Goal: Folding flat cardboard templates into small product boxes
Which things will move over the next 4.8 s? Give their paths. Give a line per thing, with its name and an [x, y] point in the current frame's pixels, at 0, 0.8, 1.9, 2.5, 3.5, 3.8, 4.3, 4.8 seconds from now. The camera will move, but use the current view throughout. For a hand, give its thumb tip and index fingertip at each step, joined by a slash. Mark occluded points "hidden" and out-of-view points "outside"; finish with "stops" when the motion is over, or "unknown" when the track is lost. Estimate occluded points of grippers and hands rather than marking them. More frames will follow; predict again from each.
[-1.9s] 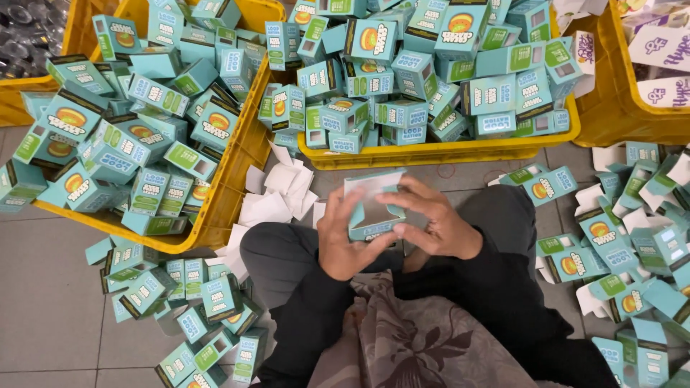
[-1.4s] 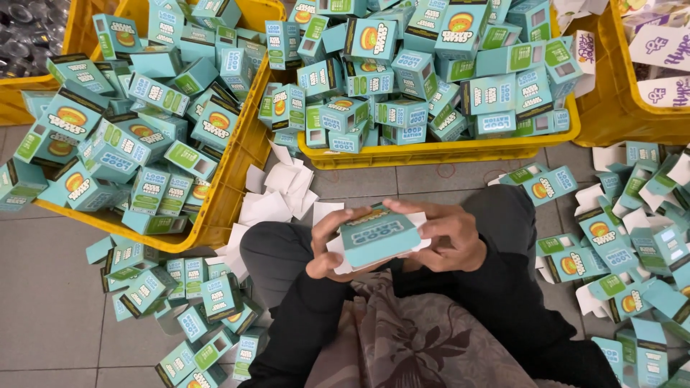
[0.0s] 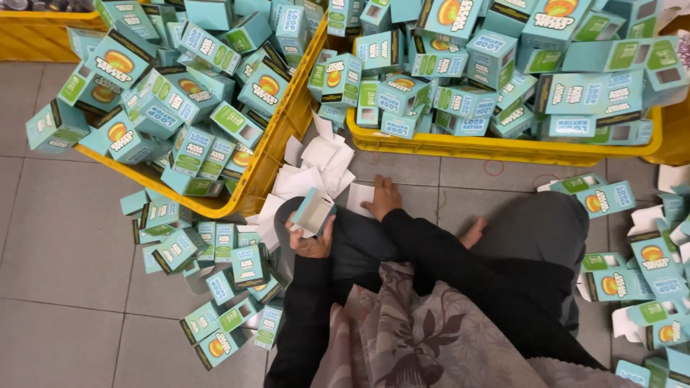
teal cardboard product box: [313, 212] [313, 211] [428, 190] [430, 187] [428, 198] [425, 197] [415, 200] [436, 219]
white paper insert: [360, 198] [395, 188] [471, 195] [462, 202] hidden hidden hidden hidden
left hand: [336, 215]/[302, 228] [336, 215]/[301, 226] [445, 204]/[414, 195] [440, 199]/[423, 204] [427, 218]/[419, 230] [431, 222]/[420, 228] [438, 213]/[405, 188] [452, 231]/[418, 200]
right hand: [363, 205]/[378, 178] [397, 196]/[391, 180] [468, 211]/[468, 187] [487, 184]/[463, 178] [443, 193]/[436, 206] [438, 195]/[426, 207] [465, 217]/[478, 175] [458, 228]/[449, 204]

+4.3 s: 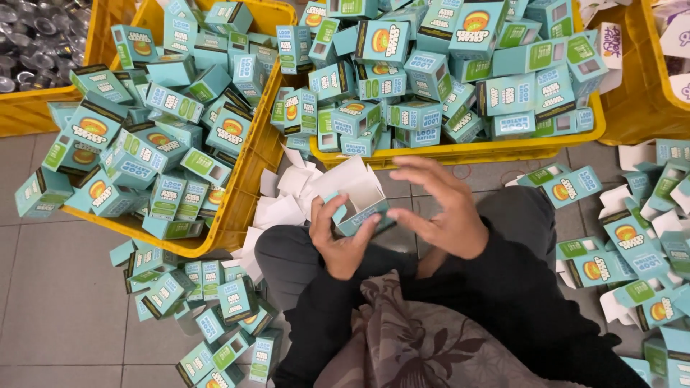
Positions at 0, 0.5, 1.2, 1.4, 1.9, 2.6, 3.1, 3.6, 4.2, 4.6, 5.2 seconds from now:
teal cardboard product box: [357, 205] [371, 217] [379, 220] [381, 219] [380, 218] [373, 219] [369, 217] [373, 217] [253, 130] hidden hidden
left hand: [380, 214]/[346, 196] [386, 226]/[353, 203] [416, 258]/[334, 204] [409, 236]/[331, 199] [409, 234]/[341, 195] [405, 227]/[345, 191] [402, 225]/[351, 207] [396, 228]/[353, 205] [258, 145]/[239, 126] outside [395, 234]/[389, 226]
right hand: [390, 211]/[391, 173] [391, 223]/[381, 203] [392, 231]/[390, 202] [397, 234]/[389, 204] [388, 210]/[382, 202] [380, 224]/[368, 201] [376, 221]/[365, 207] [384, 223]/[389, 201] [403, 216]/[399, 207] [394, 233]/[393, 218] [492, 171]/[495, 173]

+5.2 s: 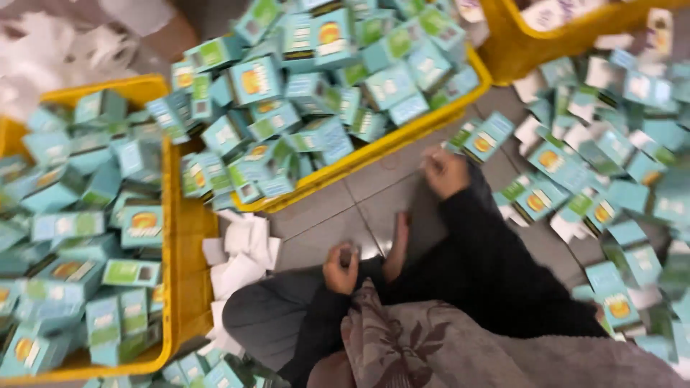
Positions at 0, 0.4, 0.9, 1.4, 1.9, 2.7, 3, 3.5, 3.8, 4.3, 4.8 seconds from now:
teal cardboard product box: [488, 136] [498, 146] [494, 135] [548, 114] [360, 219] [335, 211] [334, 214] [331, 240] [336, 250] [331, 258] [319, 242]
left hand: [358, 252]/[349, 247] [357, 255]/[350, 246] [359, 255]/[351, 247] [354, 245]/[346, 238] [387, 250]/[371, 203] [332, 216]/[338, 212] [317, 214]/[319, 197] [356, 240]/[294, 205] [352, 244]/[321, 218] [348, 243]/[321, 230] [359, 243]/[297, 219]
right hand: [423, 162]/[427, 163] [487, 144]/[524, 133] [467, 148]/[512, 141] [533, 131]/[550, 122] [383, 205]/[363, 191] [356, 209]/[361, 168] [376, 211]/[345, 184] [350, 232]/[356, 160] [351, 235]/[345, 204] [340, 227]/[350, 221] [334, 233]/[352, 157]

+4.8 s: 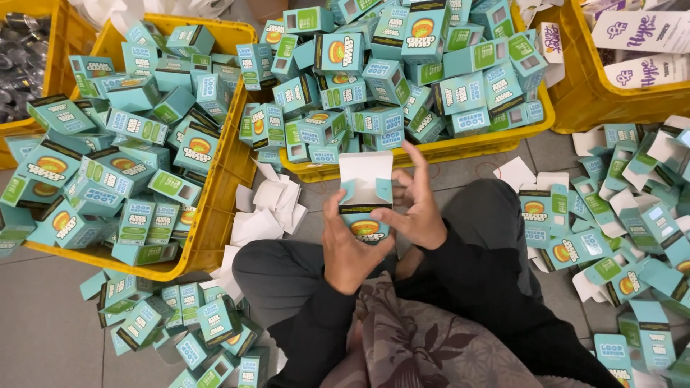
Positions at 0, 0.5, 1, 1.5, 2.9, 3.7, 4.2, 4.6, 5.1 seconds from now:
left hand: [389, 230]/[338, 188] [386, 234]/[334, 186] [384, 232]/[322, 185] [385, 228]/[343, 188] [360, 211]/[346, 181] [401, 242]/[331, 187] [397, 232]/[330, 183] [394, 227]/[325, 180] [398, 232]/[347, 195]
right hand: [370, 212]/[407, 145] [373, 190]/[370, 183] [373, 195]/[361, 190] [365, 211]/[358, 195] [372, 217]/[374, 182] [370, 206]/[387, 161] [374, 193]/[370, 184] [381, 201]/[365, 186] [370, 214]/[364, 195]

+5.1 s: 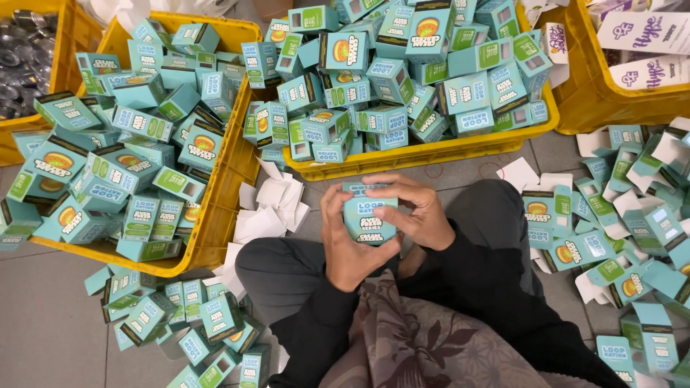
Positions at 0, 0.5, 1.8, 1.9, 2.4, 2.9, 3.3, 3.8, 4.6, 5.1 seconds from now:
teal cardboard product box: [370, 214] [374, 214] [184, 97] [163, 77] [171, 30] stops
teal cardboard product box: hidden hidden hidden hidden hidden hidden [640, 232] [598, 193] [556, 157] [339, 203]
left hand: [400, 230]/[349, 192] [398, 227]/[367, 213] [136, 85]/[162, 100] [115, 76]/[143, 72] [223, 130]/[234, 126] [340, 230]/[336, 223] [338, 231]/[335, 224] [340, 229]/[337, 222] [369, 219]/[364, 210] [368, 227]/[345, 209]
right hand: [372, 212]/[366, 192] [372, 187]/[376, 198] [410, 232]/[411, 219] [411, 237]/[409, 224] [427, 217]/[422, 207] [610, 232]/[679, 230] [609, 239]/[653, 253] [575, 221]/[594, 218] [529, 181]/[558, 172] [382, 222]/[384, 230]

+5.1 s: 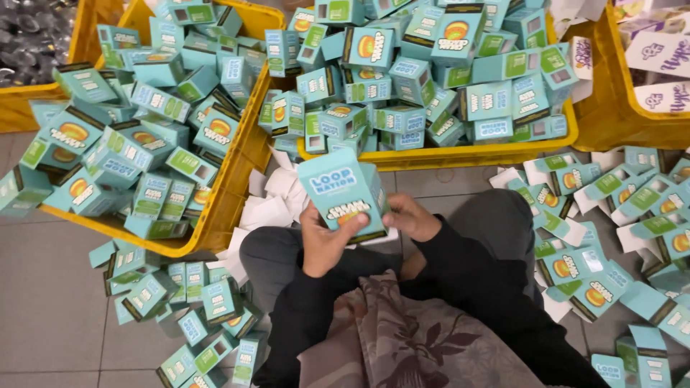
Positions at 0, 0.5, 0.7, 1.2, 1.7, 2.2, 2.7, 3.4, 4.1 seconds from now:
teal cardboard product box: [343, 196] [364, 192] [364, 180] [354, 207] [387, 185] [377, 223] [371, 218] stops
left hand: [370, 222]/[349, 202] [342, 194]/[332, 165] [349, 204]/[341, 172] [344, 200]/[305, 165] [331, 203]/[337, 167] [377, 221]/[364, 192] [400, 239]/[352, 192] [396, 237]/[343, 201] [401, 237]/[337, 192]
right hand: [384, 219]/[385, 228] [384, 203]/[386, 152] [361, 208]/[400, 150] [407, 192]/[405, 153] [386, 209]/[394, 162] [382, 213]/[388, 197] [372, 216]/[398, 187] [383, 194]/[380, 184] [387, 196]/[371, 189]

